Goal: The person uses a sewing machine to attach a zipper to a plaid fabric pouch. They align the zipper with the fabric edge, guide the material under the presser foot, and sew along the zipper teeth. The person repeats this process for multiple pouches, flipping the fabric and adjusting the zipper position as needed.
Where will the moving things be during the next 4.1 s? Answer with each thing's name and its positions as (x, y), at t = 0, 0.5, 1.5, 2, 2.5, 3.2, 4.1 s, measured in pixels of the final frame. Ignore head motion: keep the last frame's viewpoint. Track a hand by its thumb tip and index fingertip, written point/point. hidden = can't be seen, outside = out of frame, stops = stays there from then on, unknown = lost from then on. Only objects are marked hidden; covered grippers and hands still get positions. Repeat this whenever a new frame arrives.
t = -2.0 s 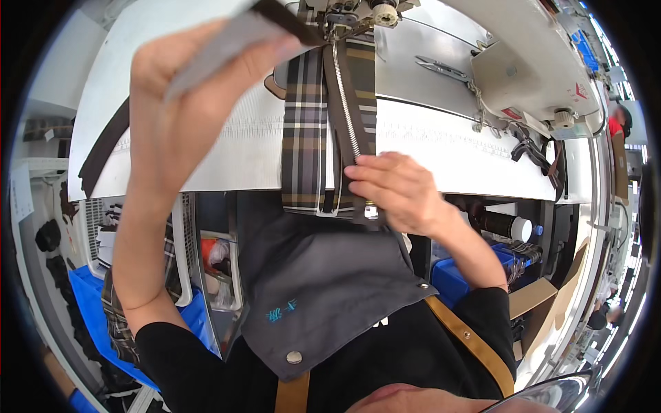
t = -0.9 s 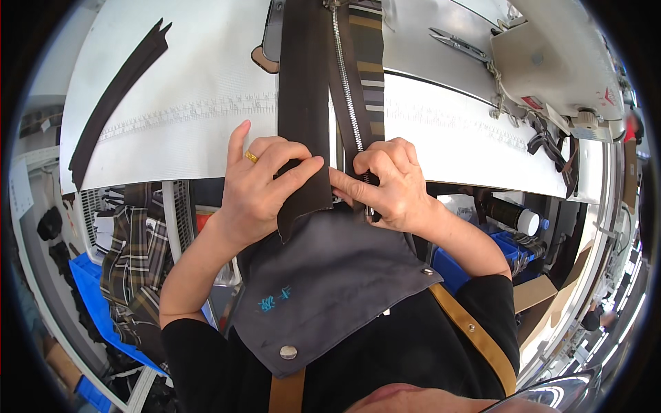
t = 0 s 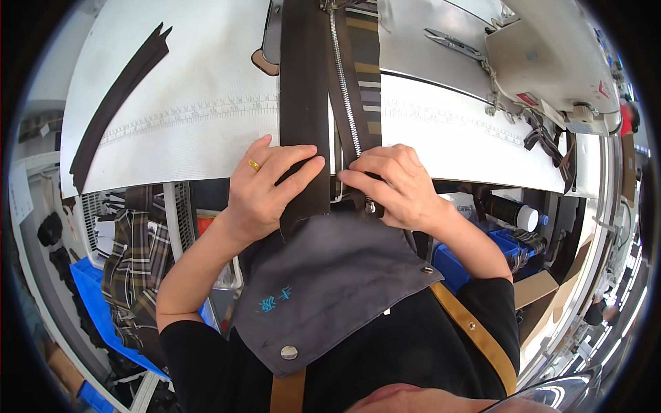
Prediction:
plaid fabric pouch panel: (362, 108) (365, 113) (359, 115) (360, 101) (360, 96) (359, 93) (350, 68)
brown zipper with metal teeth: (348, 105) (344, 107) (335, 110) (335, 99) (334, 95) (333, 89) (331, 52)
dark brown fabric strip: (305, 108) (306, 112) (307, 116) (308, 104) (308, 102) (306, 94) (304, 61)
left hand: (300, 185)/(316, 160) (307, 192)/(316, 156) (300, 184)/(317, 159) (274, 190)/(302, 170) (316, 71)/(313, 41) (308, 55)/(312, 28) (311, 64)/(320, 30)
right hand: (368, 192)/(348, 173) (366, 203)/(349, 184) (345, 205)/(335, 188) (351, 192)/(333, 164) (350, 195)/(329, 175) (347, 185)/(332, 159) (344, 130)/(329, 97)

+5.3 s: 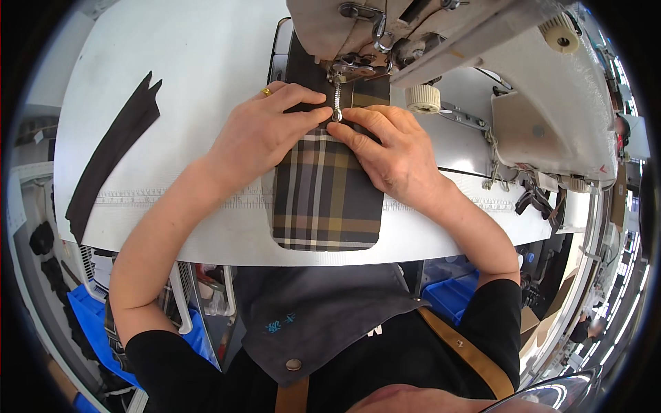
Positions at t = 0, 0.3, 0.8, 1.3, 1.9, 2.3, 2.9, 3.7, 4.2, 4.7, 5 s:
plaid fabric pouch panel: (328, 155) (328, 149) (329, 142) (329, 139) (327, 140) (326, 145) (318, 126) (321, 125) (322, 123) (324, 131) (326, 144)
dark brown fabric strip: (308, 77) (307, 66) (305, 53) (306, 49) (303, 50) (301, 51) (301, 47) (296, 58) (296, 59) (302, 56) (303, 61)
left hand: (304, 125)/(326, 109) (311, 110)/(326, 97) (310, 100)/(327, 86) (313, 96)/(330, 86) (311, 96)/(321, 84) (318, 93)/(320, 81) (314, 85)/(318, 80) (318, 79)/(317, 77) (320, 84)/(317, 81) (313, 98)/(321, 93) (305, 103)/(321, 94)
right hand: (359, 146)/(335, 127) (362, 129)/(335, 109) (387, 109)/(380, 99) (358, 85)/(347, 88) (360, 97)/(360, 85) (338, 97)/(340, 84) (322, 168)/(327, 152) (335, 181)/(332, 168) (335, 179)/(331, 168) (336, 177)/(333, 165) (359, 120)/(335, 101)

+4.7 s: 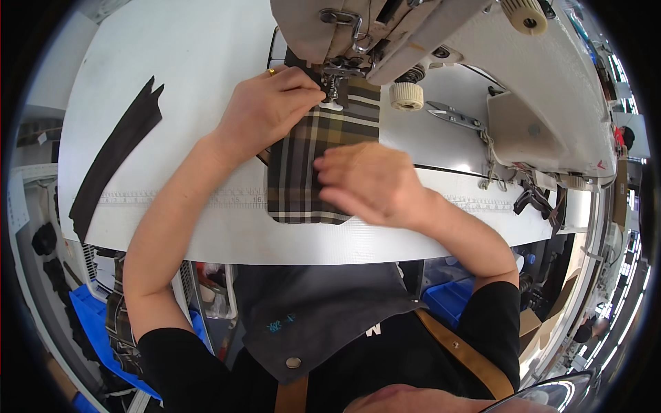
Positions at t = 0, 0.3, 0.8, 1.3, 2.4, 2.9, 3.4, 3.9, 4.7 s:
plaid fabric pouch panel: (320, 134) (323, 147) (323, 141) (323, 137) (320, 127) (250, 53) (260, 165) (296, 146) (296, 133)
brown zipper with metal teeth: (333, 91) (330, 89) (330, 83) (331, 81) hidden (224, 7) (259, 209) (322, 189) (324, 189)
dark brown fabric strip: (297, 62) (300, 67) (297, 60) (298, 57) (295, 67) (207, 29) (288, 223) (349, 200) (352, 201)
left hand: (310, 102)/(317, 97) (301, 107)/(317, 98) (300, 95)/(315, 89) (299, 90)/(314, 86) (285, 10)/(282, 8) outside (256, 330)/(270, 308) (318, 264)/(345, 222) (329, 262)/(332, 215)
right hand: (332, 179)/(329, 167) (355, 123)/(330, 105) (357, 113)/(333, 96) (359, 111)/(335, 92) (360, 102)/(348, 85) (366, 108)/(365, 93) (366, 125)/(379, 89) (331, 160)/(323, 147) (336, 169)/(325, 160)

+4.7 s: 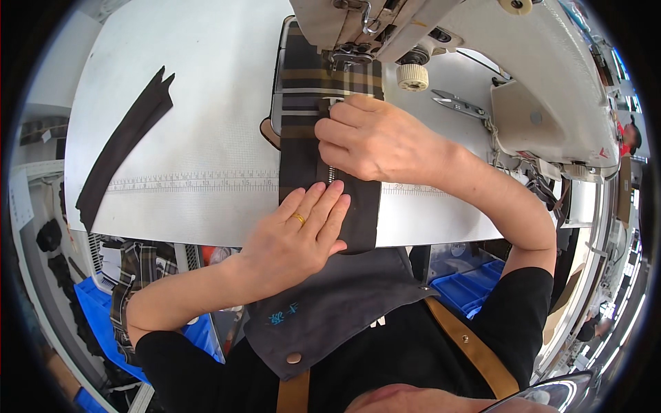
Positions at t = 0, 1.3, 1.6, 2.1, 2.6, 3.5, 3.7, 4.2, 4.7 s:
plaid fabric pouch panel: (305, 119) (304, 159) stops
dark brown fabric strip: (359, 186) (356, 189) (356, 181) (361, 171) stops
left hand: (337, 246)/(340, 199) (316, 131)/(335, 105) (313, 109)/(317, 77) (314, 94)/(319, 74) (318, 109)/(323, 87) (312, 111)/(323, 82) (317, 113)/(325, 84) (319, 115)/(327, 88) (317, 105)/(324, 88)
right hand: (343, 154)/(333, 145) (352, 160)/(345, 147) (348, 155)/(339, 139) (360, 123)/(349, 107) (357, 110)/(347, 101) (356, 118)/(345, 101) stops

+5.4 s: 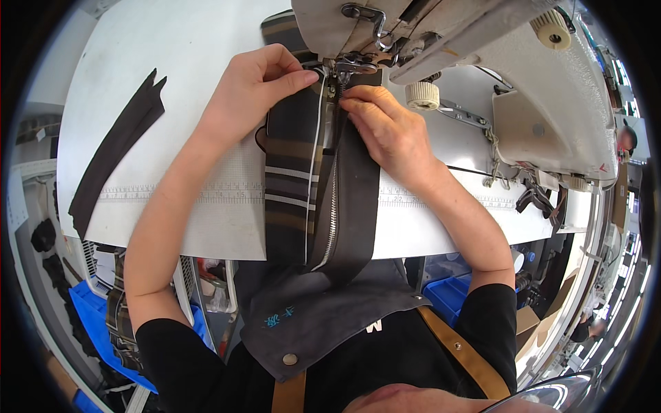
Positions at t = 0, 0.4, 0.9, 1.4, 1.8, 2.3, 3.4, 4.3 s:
plaid fabric pouch panel: (294, 150) (310, 161) (306, 156) (294, 162) (299, 166) (297, 170) (299, 174) (305, 164)
left hand: (312, 82)/(299, 85) (301, 136)/(316, 108) (302, 87)/(293, 76) (310, 127)/(315, 99) (311, 136)/(325, 98) (317, 126)/(329, 98) (303, 163)/(318, 142) (303, 115)/(301, 104)
right hand: (354, 114)/(347, 103) (359, 116)/(351, 104) (357, 118)/(348, 105) (357, 123)/(336, 102) (360, 133)/(338, 111) (358, 125)/(359, 112) (339, 140)/(338, 108) (346, 139)/(344, 107)

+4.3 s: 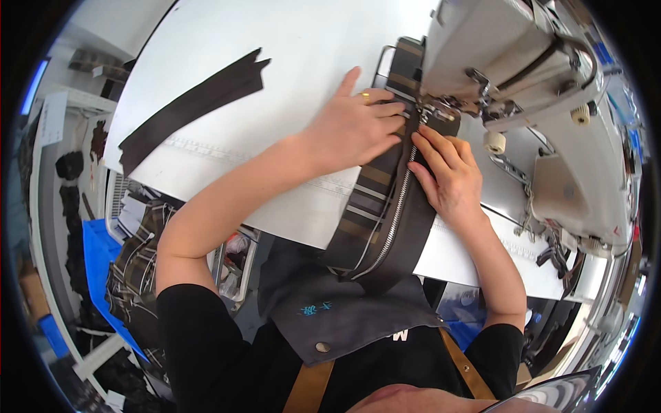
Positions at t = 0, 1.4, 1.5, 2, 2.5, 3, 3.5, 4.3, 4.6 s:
plaid fabric pouch panel: (374, 176) (372, 174) (372, 173) (372, 172) (372, 172) (375, 196) (376, 197) (389, 183) (389, 184)
dark brown fabric strip: (188, 106) (278, 214) (279, 211) (283, 229) (292, 239) (350, 193) (353, 186) (366, 191) (367, 194)
left hand: (384, 133)/(384, 124) (254, 240)/(293, 212) (257, 232)/(293, 205) (270, 248)/(303, 221) (290, 220)/(317, 208) (380, 133)/(405, 120) (380, 129)/(404, 122) (376, 140)/(411, 132) (382, 140)/(412, 130)
right hand: (413, 165)/(419, 137) (410, 164)/(415, 138) (410, 164)/(415, 139) (409, 163)/(415, 137) (410, 161)/(413, 135) (407, 165)/(418, 139) (406, 169)/(416, 141) (419, 160)/(429, 140) (421, 146)/(425, 120)

